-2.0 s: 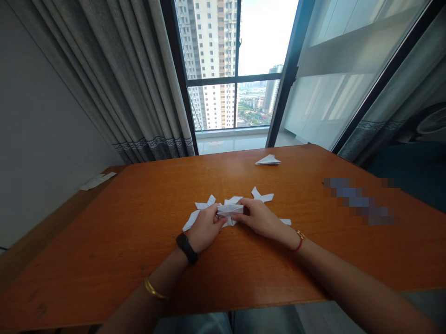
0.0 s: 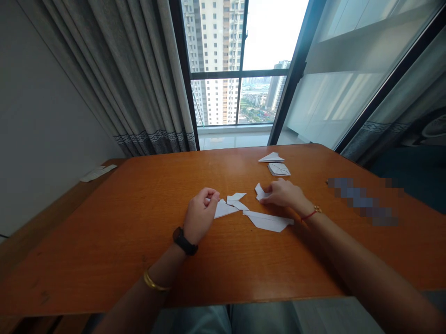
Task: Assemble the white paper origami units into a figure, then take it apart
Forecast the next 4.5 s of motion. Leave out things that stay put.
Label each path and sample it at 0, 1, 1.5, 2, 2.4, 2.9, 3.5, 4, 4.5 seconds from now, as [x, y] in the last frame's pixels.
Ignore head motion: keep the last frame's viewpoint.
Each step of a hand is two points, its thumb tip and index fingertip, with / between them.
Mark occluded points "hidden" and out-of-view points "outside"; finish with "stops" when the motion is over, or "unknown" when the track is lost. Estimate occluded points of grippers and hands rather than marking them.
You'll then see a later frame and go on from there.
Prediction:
bunch of small pointed white origami units: [211, 199] [214, 190] [207, 183] [201, 182] [227, 193] [232, 208] [233, 204] [286, 183] [284, 183]
left hand: [218, 194]/[219, 197] [215, 190]/[212, 195] [211, 187]/[206, 185] [204, 185]/[199, 186] [226, 198]/[219, 194] [234, 217]/[228, 200] [231, 211]/[228, 202] [236, 209]/[226, 193] [235, 210]/[228, 194]

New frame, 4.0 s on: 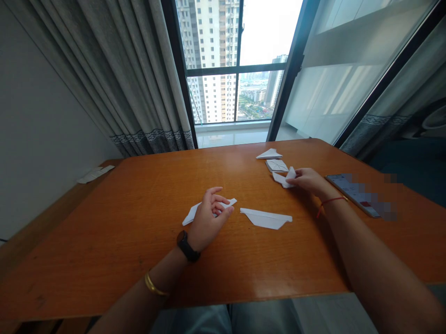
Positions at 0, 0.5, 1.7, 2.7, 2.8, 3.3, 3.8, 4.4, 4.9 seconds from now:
long trapezoid white origami units: [266, 219] [266, 219] [266, 219] [263, 219] [263, 219] [248, 205] [234, 204] [250, 190] [237, 206]
long folded white origami unit: [194, 213] [194, 213] [194, 213] [194, 213] [218, 208] [220, 211] [203, 189] [230, 202] hidden
left hand: [232, 207]/[222, 191] [232, 208]/[225, 192] [231, 208]/[225, 193] [215, 195]/[215, 199] [211, 199]/[208, 201] [217, 215]/[214, 209] [235, 206]/[235, 211] [224, 209]/[223, 204] [225, 210]/[226, 207]
right hand: [287, 179]/[291, 179] [286, 181]/[289, 174] [279, 182]/[282, 176] unknown

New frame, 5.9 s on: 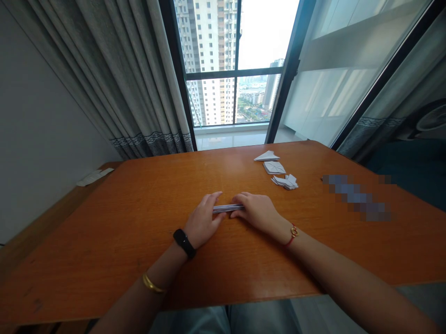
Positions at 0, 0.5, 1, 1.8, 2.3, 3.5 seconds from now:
long trapezoid white origami units: [227, 208] [229, 207] [227, 208] [226, 199] [231, 193] [226, 225]
left hand: [223, 212]/[223, 195] [221, 204]/[224, 204] [223, 206]/[222, 206] [223, 215]/[217, 194] [224, 213]/[223, 212] [230, 232]/[224, 211]
right hand: [231, 214]/[234, 204] [231, 211]/[233, 204] [232, 209]/[232, 204] [239, 196]/[236, 193] [242, 193]/[238, 189] [232, 233]/[232, 223]

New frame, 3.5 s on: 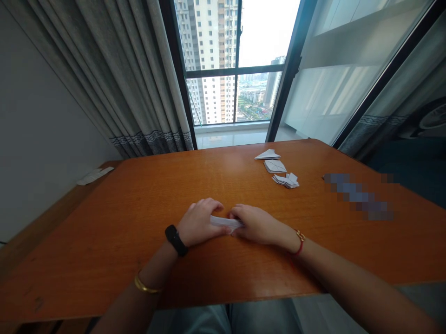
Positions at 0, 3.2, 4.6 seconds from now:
long trapezoid white origami units: [226, 224] [296, 200] [301, 200]
left hand: [230, 230]/[224, 209] [224, 209]/[222, 206] [230, 214]/[226, 225]
right hand: [233, 232]/[233, 222] [302, 200]/[297, 189] [225, 219]/[230, 217]

